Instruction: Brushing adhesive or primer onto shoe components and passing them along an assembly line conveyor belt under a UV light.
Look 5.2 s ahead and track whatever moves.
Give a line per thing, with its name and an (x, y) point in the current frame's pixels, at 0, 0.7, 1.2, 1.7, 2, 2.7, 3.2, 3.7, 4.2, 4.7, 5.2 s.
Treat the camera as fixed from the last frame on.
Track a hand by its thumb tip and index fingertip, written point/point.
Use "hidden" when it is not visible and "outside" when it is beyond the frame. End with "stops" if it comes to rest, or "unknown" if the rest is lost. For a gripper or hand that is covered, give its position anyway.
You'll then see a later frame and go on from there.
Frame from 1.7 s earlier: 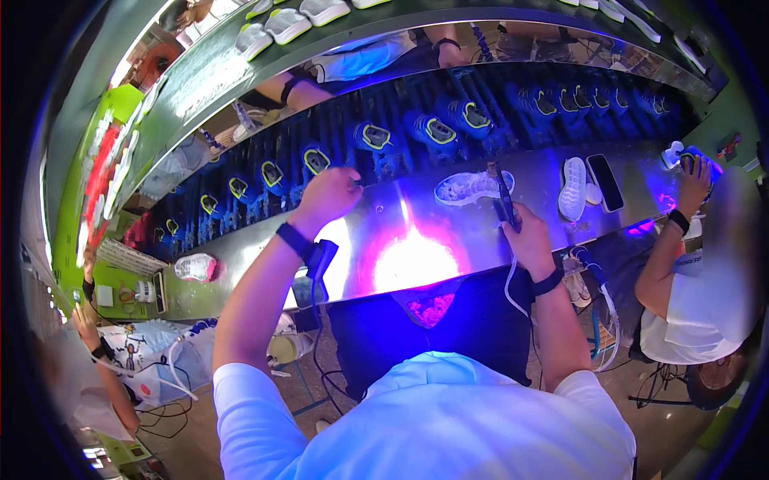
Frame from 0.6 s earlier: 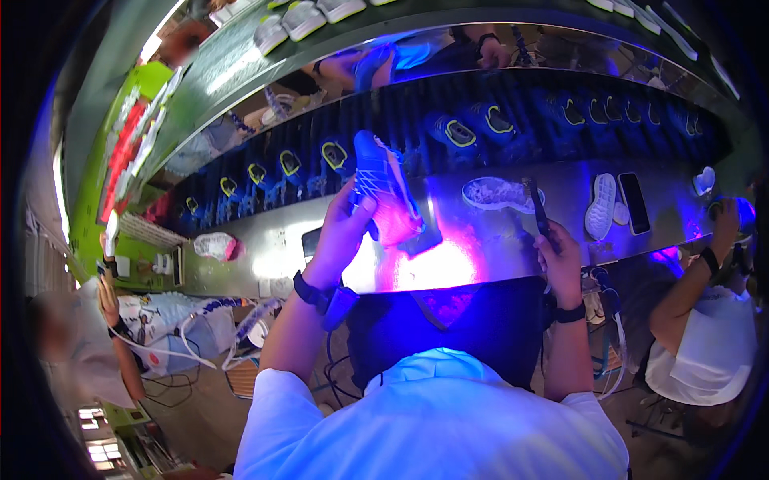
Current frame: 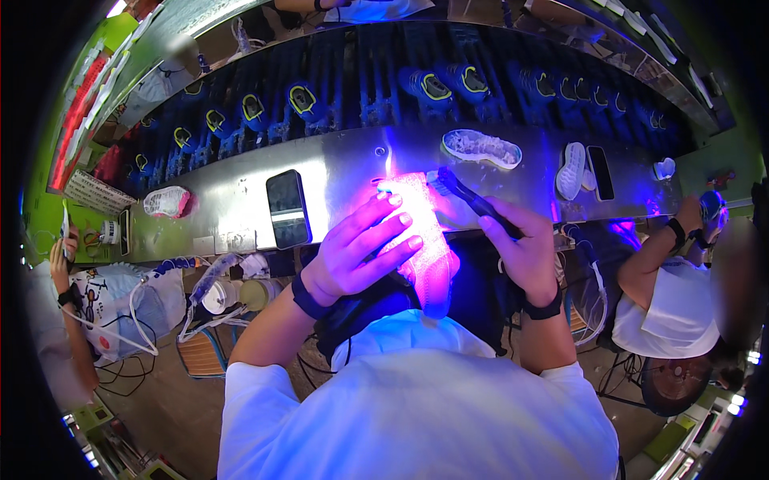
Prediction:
black-handled brush: (475, 200) (489, 253) (502, 235) (499, 228) (492, 233) (495, 235) (494, 215) (490, 214) (491, 217) (493, 221) (507, 234)
blue shoe upper with yellow trim: (421, 242) (428, 234) (440, 216) (437, 212) (431, 212) (433, 212) (440, 227) (447, 230) (449, 227) (454, 213) (446, 203)
left hand: (400, 249)/(419, 238) (409, 248)/(432, 238) (411, 229)/(436, 211) (410, 229)/(433, 208) (403, 233)/(428, 200) (403, 230)/(419, 192) (438, 264)/(432, 217) (448, 261)/(436, 228) (447, 246)/(442, 229) (451, 225)/(444, 212) (448, 203)/(438, 199)
right hand: (487, 221)/(487, 199) (497, 266)/(492, 244) (511, 253)/(508, 229) (509, 247)/(508, 224) (497, 250)/(491, 232) (502, 254)/(503, 232) (499, 234)/(497, 215) (500, 233)/(497, 214) (497, 236)/(495, 216) (502, 238)/(499, 220) (519, 253)/(517, 233)

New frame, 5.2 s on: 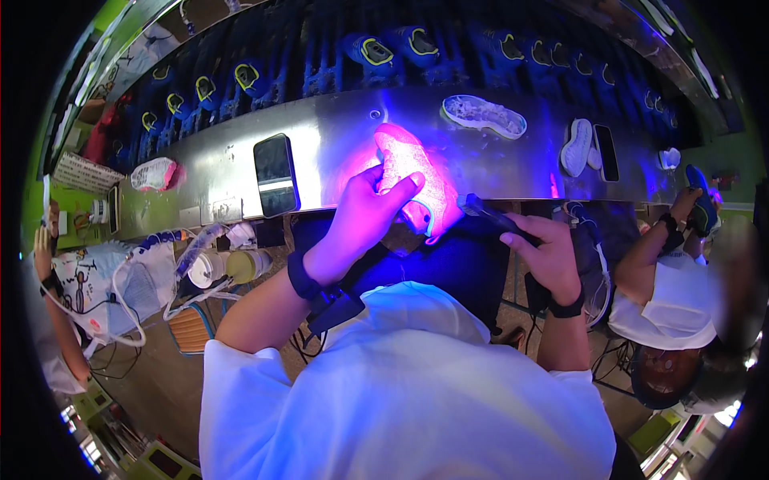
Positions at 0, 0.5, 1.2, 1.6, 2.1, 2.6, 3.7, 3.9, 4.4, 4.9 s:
black-handled brush: (495, 217) (494, 196) (490, 195) (485, 184) (511, 149) (506, 152) (527, 157) (496, 165) (492, 187) (505, 204)
blue shoe upper with yellow trim: (416, 182) (416, 195) (436, 197) (402, 159) (282, 66) stops
blue shoe upper with yellow trim: (370, 50) (370, 50) (370, 50) (370, 50) (370, 50) (403, 9) (510, 85) (449, 192) (451, 215) (454, 208)
left hand: (423, 180)/(416, 172) (390, 172)/(412, 183) (407, 192)/(459, 232) (383, 137)/(405, 144) (296, 55)/(285, 61) (359, 49)/(343, 64) (402, 142)/(400, 93) (413, 204)/(430, 176) (425, 222)/(448, 210) (433, 220)/(457, 207)
right hand: (507, 240)/(507, 216) (513, 217)/(511, 191) (498, 212)/(496, 185) (498, 204)/(497, 181) (507, 170)/(508, 160) (503, 172)/(504, 158) (525, 176)/(527, 155) (505, 189)/(504, 158) (503, 214)/(501, 183) (513, 223)/(509, 193)

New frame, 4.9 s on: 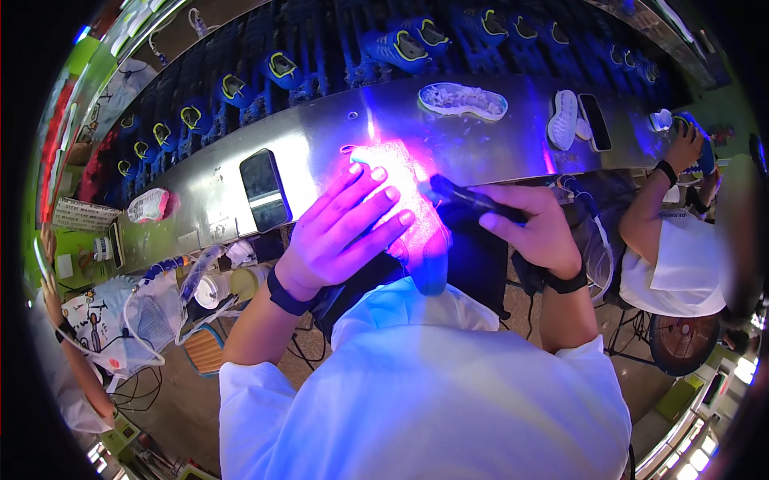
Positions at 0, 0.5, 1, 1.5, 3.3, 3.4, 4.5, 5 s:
black-handled brush: (475, 200) (481, 208) (479, 216) (474, 206) (471, 202) (473, 204) (478, 186) (469, 178)
blue shoe upper with yellow trim: (411, 216) (406, 199) (401, 193) (388, 197) (400, 194) (398, 193) (379, 188) (388, 191)
left hand: (390, 231)/(411, 215) (374, 218)/(398, 185) (373, 218)/(385, 172) (370, 225)/(379, 172) (402, 205)/(403, 191) (402, 203)/(402, 189) (362, 172)/(384, 181) (365, 178)/(409, 186)
right hand: (486, 221)/(478, 187) (491, 230)/(481, 202) (484, 238)/(471, 213) (486, 229)/(480, 196) (485, 222)/(475, 195) (487, 226)/(475, 200) (498, 205)/(486, 173) (490, 196)/(479, 164)

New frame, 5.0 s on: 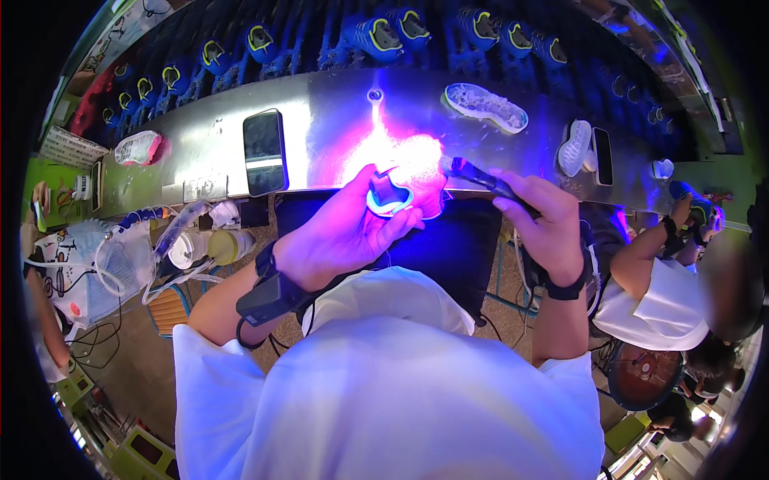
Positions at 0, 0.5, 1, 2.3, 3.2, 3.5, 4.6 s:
black-handled brush: (488, 182) (477, 162) (515, 175) (522, 165) (497, 157) (493, 162) (498, 216)
blue shoe upper with yellow trim: (408, 178) (391, 172) (309, 35) (277, 36) stops
blue shoe upper with yellow trim: (376, 38) (376, 38) (376, 38) (333, 30) (434, 159) (448, 196) (443, 175)
left hand: (380, 159)/(425, 177) (381, 152)/(419, 157) (325, 32)/(303, 42) (344, 21)/(328, 21) (400, 177)/(423, 148) (408, 209)/(436, 199) (396, 190)/(433, 157)
right hand: (503, 204)/(501, 171) (477, 183)/(484, 152) (509, 201)/(510, 183) (517, 187)/(519, 172) (503, 184)/(504, 153) (501, 190)/(501, 153) (503, 237)/(494, 211)

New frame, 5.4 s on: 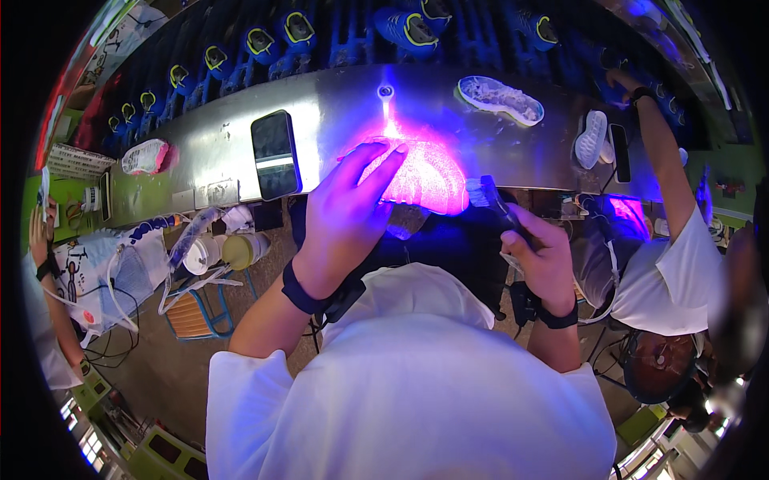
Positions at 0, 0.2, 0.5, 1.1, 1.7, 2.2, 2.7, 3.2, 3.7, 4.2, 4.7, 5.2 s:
black-handled brush: (505, 211) (506, 203) (508, 192) (495, 172) (499, 171) (500, 207) (507, 214) (506, 190) (495, 194) (521, 160) (524, 158) (534, 162)
blue shoe upper with yellow trim: (424, 178) (419, 174) (413, 176) (430, 192) (444, 197) (436, 180) (412, 180) (427, 190) (408, 188) (295, 29) (269, 38) (269, 38)
blue shoe upper with yellow trim: (408, 30) (408, 30) (408, 30) (408, 30) (408, 30) (408, 30) (408, 30) (408, 30) (408, 30) (408, 30) (357, 17) (337, 17)
left hand: (382, 197)/(407, 152) (383, 199)/(404, 148) (391, 205)/(406, 154) (434, 234)/(428, 176) (441, 236)/(421, 172) (438, 197)/(414, 162) (413, 165)/(418, 159) (405, 168)/(421, 174) (403, 179)/(447, 208) (315, 25)/(291, 32) (361, 26)/(342, 31) (346, 14)/(330, 21)
right hand: (505, 237)/(504, 204) (512, 230)/(511, 193) (514, 214)/(511, 178) (504, 195)/(500, 160) (505, 200)/(506, 168) (506, 231)/(499, 201) (517, 237)/(511, 203) (525, 216)/(517, 179) (504, 210)/(497, 178) (518, 184)/(524, 154) (522, 179)/(527, 155) (534, 183)/(540, 163)

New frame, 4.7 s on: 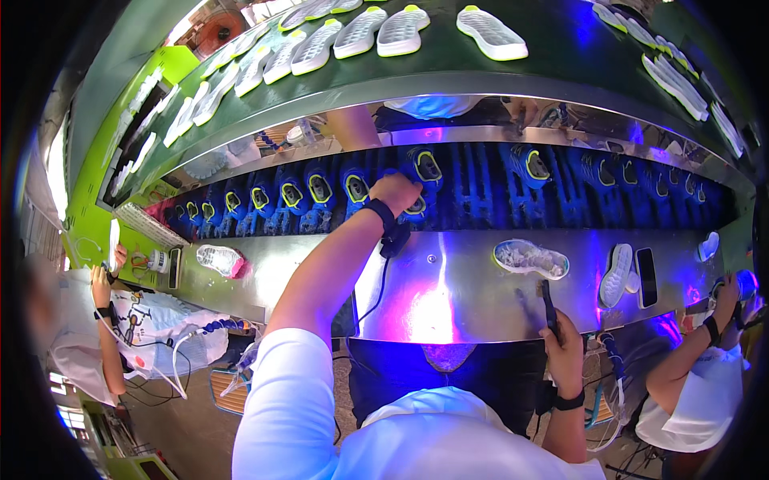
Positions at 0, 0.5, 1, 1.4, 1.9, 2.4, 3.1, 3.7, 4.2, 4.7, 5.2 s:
black-handled brush: (550, 312) (558, 315) (562, 323) (530, 320) (508, 360) (525, 382) (517, 377) (518, 364) (516, 340) (499, 357) (520, 376)
blue shoe upper with yellow trim: (410, 202) (393, 182) (383, 202) (365, 238) stops
blue shoe upper with yellow trim: (425, 167) (425, 167) (411, 170) (438, 352) (453, 397) (469, 382) (462, 361) (445, 355) (458, 356) (449, 355) (455, 349)
left hand: (416, 186)/(400, 188) (403, 168)/(390, 173) (428, 158)/(408, 160) (425, 352)/(435, 332) (435, 392)/(453, 391) (447, 381)/(468, 376) (439, 366)/(459, 341) (426, 364)/(443, 329) (455, 391)/(458, 342) (445, 371)/(436, 346) (453, 344)/(452, 326)
right hand: (547, 332)/(553, 309) (557, 335)/(564, 315) (553, 344)/(562, 324) (528, 338)/(534, 310) (513, 376)/(516, 350) (523, 399)/(521, 373) (515, 398)/(514, 369) (523, 377)/(521, 352) (520, 358)/(520, 330) (502, 374)/(503, 347) (523, 391)/(523, 368)

